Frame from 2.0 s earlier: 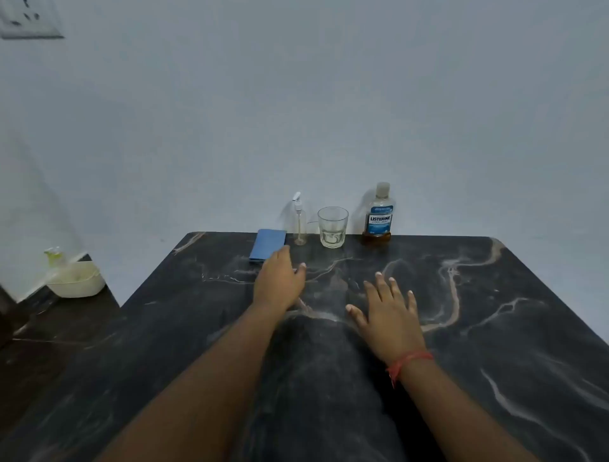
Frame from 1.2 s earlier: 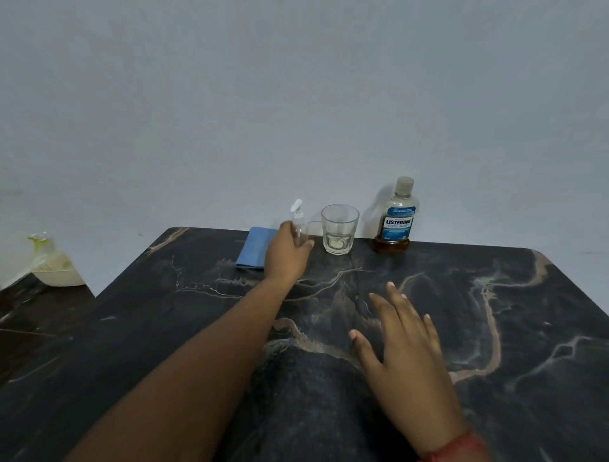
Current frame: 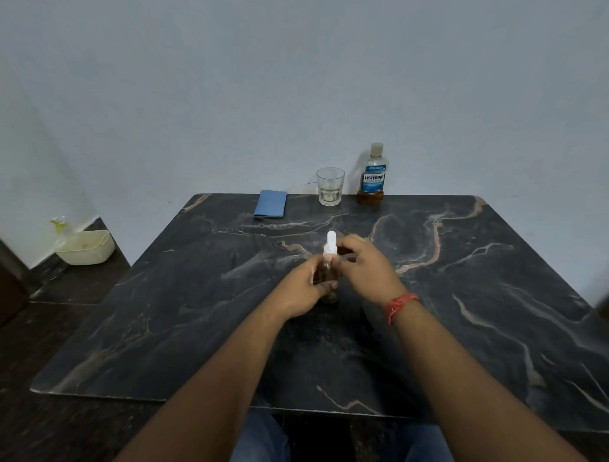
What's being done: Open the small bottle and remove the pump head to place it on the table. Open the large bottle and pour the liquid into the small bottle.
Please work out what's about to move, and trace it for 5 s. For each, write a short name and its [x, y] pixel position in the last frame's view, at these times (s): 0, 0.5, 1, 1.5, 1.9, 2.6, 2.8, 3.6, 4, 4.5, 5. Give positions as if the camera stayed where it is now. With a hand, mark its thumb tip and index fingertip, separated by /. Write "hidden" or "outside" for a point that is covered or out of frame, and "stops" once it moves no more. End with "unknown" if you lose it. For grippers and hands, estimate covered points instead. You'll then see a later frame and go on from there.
small clear bottle: [328, 279] [328, 279] [328, 278] [307, 263] [263, 232] [260, 213] stops
white pump head with tube: [330, 246] [330, 245] [332, 242] [379, 191] [307, 228] [289, 223] stops
left hand: [337, 283]/[338, 263] [337, 283]/[336, 263] [338, 284]/[337, 261] [316, 271]/[314, 251] [268, 238]/[267, 223] [261, 222]/[257, 209] [262, 222]/[256, 208] [261, 216]/[249, 209] [306, 243]/[303, 231] [347, 244]/[336, 231] [345, 245]/[334, 231]
right hand: [327, 257]/[326, 248] [329, 256]/[335, 226] [330, 250]/[325, 242] [376, 189]/[372, 186] [300, 229]/[311, 231] [282, 220]/[294, 223] [281, 219]/[294, 223] [287, 217]/[299, 221] [341, 220]/[354, 221] [369, 208]/[393, 201] [360, 183]/[383, 177]

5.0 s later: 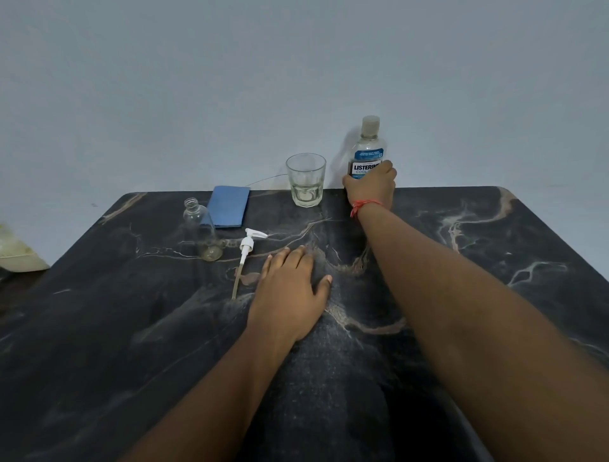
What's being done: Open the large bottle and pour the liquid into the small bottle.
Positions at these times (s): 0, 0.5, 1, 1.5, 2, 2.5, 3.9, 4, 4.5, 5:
large Listerine bottle: [366, 163] [376, 220] [369, 335] [370, 348] [369, 347] [369, 345] [370, 343] [368, 341] [387, 336] [415, 333]
translucent white bottle cap: [370, 126] [383, 175] [376, 278] [382, 300] [379, 292] [380, 292] [461, 296] [462, 327] [472, 358] [476, 355]
left hand: [327, 273]/[312, 249] [325, 272]/[314, 254] [352, 337]/[347, 297] [379, 328]/[359, 275] [371, 326]/[356, 277] [371, 324]/[352, 273] [369, 324]/[346, 270] [368, 324]/[345, 270] [386, 319]/[367, 266] [419, 314]/[402, 264]
right hand: [347, 176]/[379, 166] [350, 232]/[391, 220] [339, 354]/[386, 337] [392, 294]/[396, 260] [361, 291]/[360, 266] [361, 286]/[380, 264] [453, 295]/[437, 262] [455, 331]/[444, 298] [475, 359]/[462, 337] [479, 364]/[467, 337]

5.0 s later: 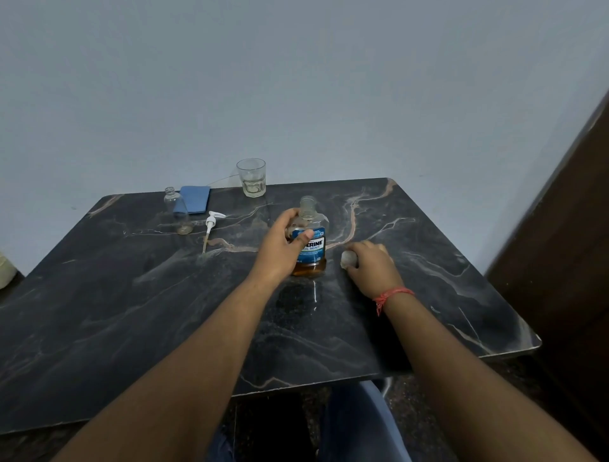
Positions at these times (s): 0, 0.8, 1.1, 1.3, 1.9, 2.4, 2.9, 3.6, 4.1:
small clear bottle: [178, 211] [178, 211] [178, 211] [178, 211] [179, 217] [200, 263] [248, 259] stops
large Listerine bottle: [309, 244] [307, 242] [307, 242] [307, 242] [307, 242] [307, 242] [306, 243] [298, 243] [294, 237]
left hand: [309, 231]/[301, 208] [231, 259]/[219, 242] [194, 243]/[178, 234] [188, 228]/[168, 220] [190, 222]/[179, 215] [216, 270]/[205, 259] [261, 265]/[252, 253] stops
right hand: [350, 264]/[346, 253] [295, 286]/[298, 268] [251, 287]/[254, 263] [238, 281]/[241, 258] [231, 270]/[237, 247] [299, 278]/[310, 263] [305, 253]/[310, 237] [304, 251]/[300, 229] [305, 243]/[294, 221]

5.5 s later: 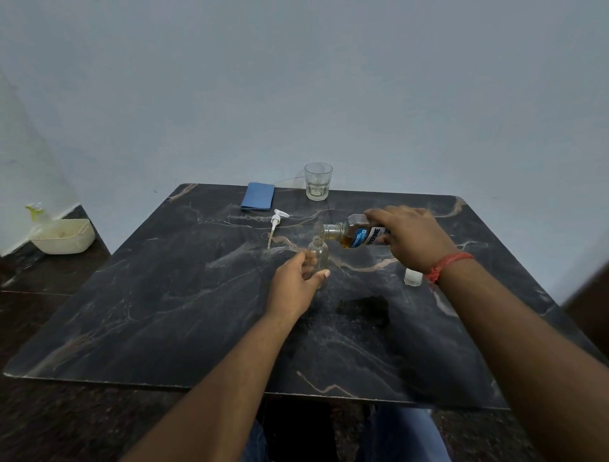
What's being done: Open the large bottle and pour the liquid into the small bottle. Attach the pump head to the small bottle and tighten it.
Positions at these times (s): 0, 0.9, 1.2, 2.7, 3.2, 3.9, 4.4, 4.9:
large Listerine bottle: [365, 233] [365, 232] [366, 232] [366, 229] [365, 230] [370, 251] [376, 255] [376, 252]
right hand: [385, 234]/[366, 214] [388, 233]/[365, 213] [388, 232]/[364, 211] [388, 228]/[363, 209] [388, 230]/[363, 209] [372, 259]/[372, 241] [376, 265]/[375, 243] [394, 264]/[415, 239]

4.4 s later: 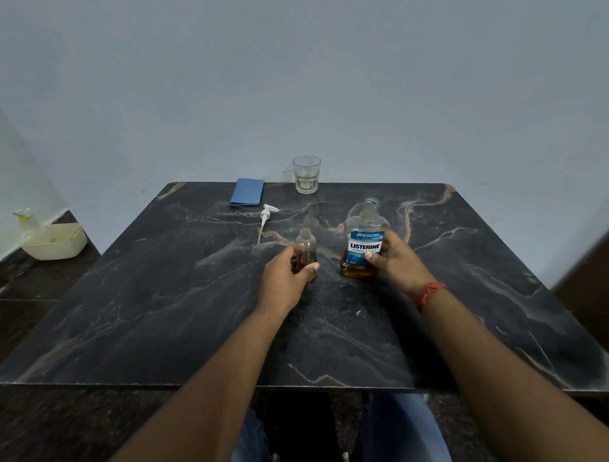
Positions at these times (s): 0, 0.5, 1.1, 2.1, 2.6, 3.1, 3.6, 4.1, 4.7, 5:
small clear bottle: [305, 253] [304, 254] [226, 254] [223, 255] [223, 254] [255, 258] stops
white pump head with tube: [265, 214] [265, 214] [265, 214] [257, 211] [261, 186] [272, 170] [250, 190] [247, 230] stops
left hand: [315, 264]/[308, 248] [315, 265]/[306, 247] [238, 264]/[230, 249] [233, 264]/[218, 246] [229, 269]/[222, 248] [261, 275]/[257, 253] stops
right hand: [366, 255]/[364, 233] [383, 253]/[403, 228] [293, 267]/[298, 252] [257, 210]/[266, 206] [260, 186]/[264, 183] [271, 175]/[275, 164] [248, 193]/[254, 182] [245, 238]/[249, 229] [247, 241]/[245, 229] [249, 238]/[242, 224]

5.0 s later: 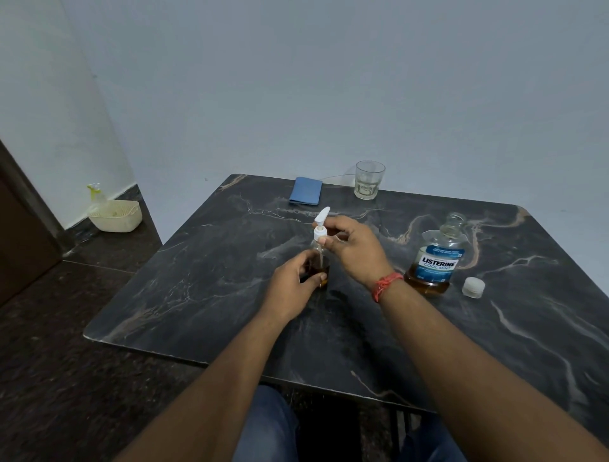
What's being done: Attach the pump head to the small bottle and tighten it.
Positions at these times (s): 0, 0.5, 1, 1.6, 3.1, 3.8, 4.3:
right hand: [321, 238]/[316, 223] [316, 240]/[319, 228] [312, 240]/[319, 231] [306, 238]/[324, 235] [315, 243]/[319, 231] stops

